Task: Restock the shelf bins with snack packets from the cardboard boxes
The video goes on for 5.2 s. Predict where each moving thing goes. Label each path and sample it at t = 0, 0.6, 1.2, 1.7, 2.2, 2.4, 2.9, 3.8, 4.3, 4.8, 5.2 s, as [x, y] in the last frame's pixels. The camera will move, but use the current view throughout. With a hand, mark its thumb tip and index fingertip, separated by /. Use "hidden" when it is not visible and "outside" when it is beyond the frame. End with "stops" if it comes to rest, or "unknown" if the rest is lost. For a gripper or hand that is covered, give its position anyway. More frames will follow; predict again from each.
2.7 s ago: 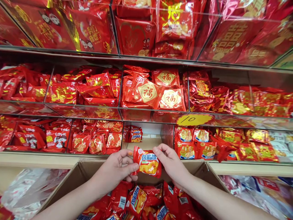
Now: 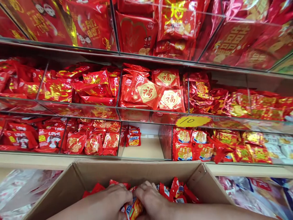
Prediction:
red snack packet with blue label: [133, 207] [130, 201] [139, 174] [139, 177] [142, 174] [150, 153] [132, 145] stops
red snack packet with blue label: hidden hidden hidden hidden hidden hidden hidden hidden hidden [146, 195] [139, 190]
red snack packet with blue label: hidden hidden hidden hidden hidden hidden hidden hidden hidden [123, 204] [123, 189]
left hand: outside/[130, 212] outside/[131, 201] [138, 167]/[138, 156] [139, 168]/[138, 162] [139, 179]/[134, 163] [134, 175]/[133, 159] [130, 183]/[134, 167] [130, 184]/[136, 166] outside/[127, 201] [114, 218]/[129, 207] [135, 174]/[138, 175]
right hand: outside/[133, 202] outside/[136, 211] [149, 160]/[146, 163] [143, 179]/[143, 164] [146, 177]/[145, 164] [153, 154]/[153, 145] [134, 146]/[135, 138] [130, 149]/[134, 132] outside outside [141, 199]/[144, 181]

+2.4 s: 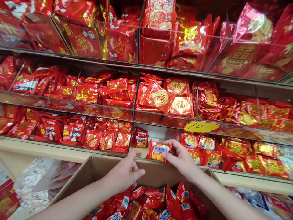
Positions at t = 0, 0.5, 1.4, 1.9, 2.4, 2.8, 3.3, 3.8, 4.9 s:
red snack packet with blue label: [159, 152] [140, 145] stops
red snack packet with blue label: hidden hidden hidden hidden [152, 193] [150, 183] [158, 171] [159, 165] [158, 174]
red snack packet with blue label: hidden hidden hidden hidden [133, 197] [136, 180] [143, 183] [143, 199] [133, 209]
left hand: [145, 170]/[143, 157] [139, 177]/[143, 164] [140, 179]/[145, 163] [126, 218]/[136, 195] [125, 207]/[137, 201] [146, 168]/[148, 171] [151, 175]/[151, 168] [151, 177]/[154, 176] [152, 185]/[158, 192]
right hand: [162, 153]/[162, 145] [142, 146]/[144, 139] [139, 148]/[143, 133] outside/[142, 214] outside [151, 191]/[153, 177] [160, 191]/[154, 165] [160, 179]/[159, 157] [164, 167]/[162, 163]

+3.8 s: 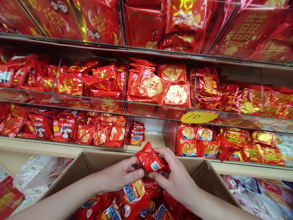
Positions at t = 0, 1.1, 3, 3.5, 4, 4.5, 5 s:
red snack packet with blue label: [151, 159] [149, 169] [148, 166] [151, 130] [150, 130] stops
red snack packet with blue label: [134, 194] [123, 206] [119, 202] [120, 203] [124, 208] [128, 192] [136, 164]
left hand: [144, 172]/[147, 171] [144, 180]/[151, 186] [142, 172]/[142, 182] [141, 180]/[141, 184] [139, 193]/[139, 188] [141, 184]/[145, 172] [139, 151]/[139, 152]
right hand: [153, 174]/[153, 151] [157, 161]/[156, 157] [160, 153]/[158, 159] [153, 131]/[154, 127] [151, 127]/[153, 126] [147, 127]/[150, 126] [146, 153]/[147, 154]

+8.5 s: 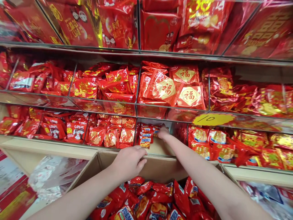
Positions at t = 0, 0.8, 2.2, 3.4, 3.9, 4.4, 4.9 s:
red snack packet with blue label: hidden hidden [161, 183] [159, 184] [159, 184] [168, 150] [158, 133]
left hand: [145, 160]/[146, 159] [145, 164]/[147, 158] [164, 176]/[166, 165] [156, 162]/[153, 166] [151, 160]/[150, 165] [144, 151]/[147, 148] [141, 156]/[148, 156]
right hand: [154, 129]/[157, 126] outside/[147, 205] [170, 165]/[168, 166] [163, 191]/[161, 177] [163, 198]/[164, 176] [168, 159]/[171, 149] [159, 130]/[161, 128]

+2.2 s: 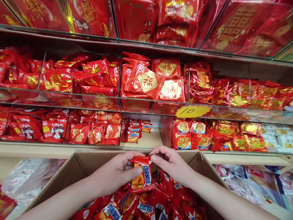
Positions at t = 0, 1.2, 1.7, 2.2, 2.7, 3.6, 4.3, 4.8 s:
red snack packet with blue label: [141, 174] [140, 176] [140, 175] [151, 143] [147, 128] [146, 129] [146, 131] [146, 131]
left hand: [144, 168]/[148, 158] [138, 155]/[135, 160] [134, 154]/[133, 159] [128, 146]/[132, 143] [125, 151]/[133, 151] [126, 151]/[133, 151] [126, 150]/[134, 149] [127, 151]/[134, 149]
right hand: [151, 157]/[151, 158] [143, 181]/[144, 169] [142, 187]/[146, 167] [151, 151]/[155, 142] [147, 125]/[149, 123] [146, 125]/[144, 122] outside/[134, 200] outside/[132, 203]

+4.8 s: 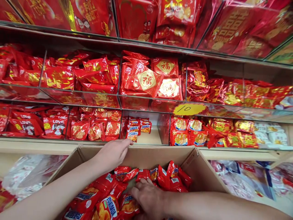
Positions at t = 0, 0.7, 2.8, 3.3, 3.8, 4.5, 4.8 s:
red snack packet with blue label: hidden [136, 159] [151, 122] stops
left hand: [126, 147]/[133, 145] [139, 159]/[140, 141] [129, 147]/[130, 149] [128, 147]/[130, 149] [129, 145]/[132, 147] stops
right hand: outside/[131, 196] [145, 178]/[142, 149] [149, 121]/[151, 119] [148, 120]/[150, 118] [144, 127]/[147, 129] [145, 128]/[147, 127] [144, 135]/[149, 125]

